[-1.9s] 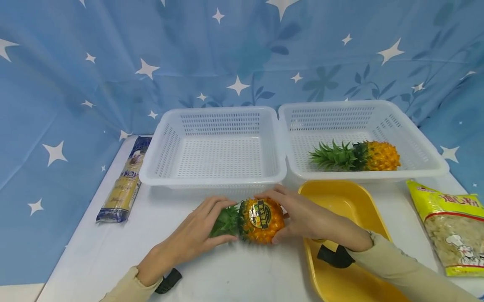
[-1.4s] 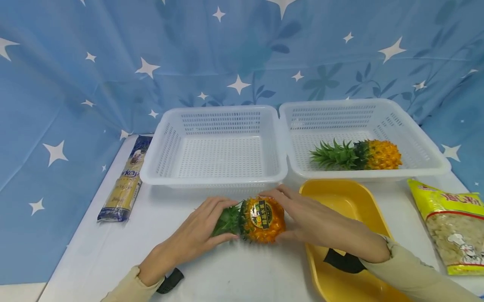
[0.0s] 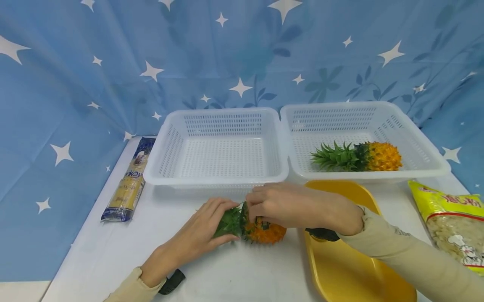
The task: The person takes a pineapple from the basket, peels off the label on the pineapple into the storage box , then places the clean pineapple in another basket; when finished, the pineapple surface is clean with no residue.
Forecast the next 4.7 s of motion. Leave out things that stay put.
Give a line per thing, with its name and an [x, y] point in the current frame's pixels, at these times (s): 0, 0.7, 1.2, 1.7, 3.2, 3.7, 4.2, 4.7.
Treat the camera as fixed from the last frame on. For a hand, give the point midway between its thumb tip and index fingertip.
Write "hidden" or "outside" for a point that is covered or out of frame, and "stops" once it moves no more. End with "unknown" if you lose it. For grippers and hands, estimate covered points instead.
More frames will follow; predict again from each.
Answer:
black and gold sticker label: [262, 223] [287, 218] [326, 216] [345, 221] [343, 219] [338, 216] [344, 218] [344, 218]
right hand: [259, 222] [290, 215] [329, 216] [350, 210] [340, 214] [343, 221] [331, 221] [280, 219]

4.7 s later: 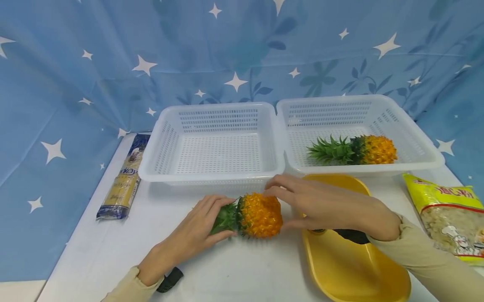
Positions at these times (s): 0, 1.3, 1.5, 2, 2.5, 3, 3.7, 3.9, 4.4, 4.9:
small pineapple: [250, 216] [250, 216] [249, 217] [254, 221] [303, 198] [330, 145] [353, 113] [351, 112] [353, 118] [350, 120]
left hand: [239, 219] [239, 218] [239, 219] [239, 221] [216, 193] [291, 205] [312, 170] [310, 164] [308, 156] [308, 157]
right hand: [277, 214] [262, 217] [262, 218] [269, 224] [331, 205] [357, 152] [378, 119] [370, 117] stops

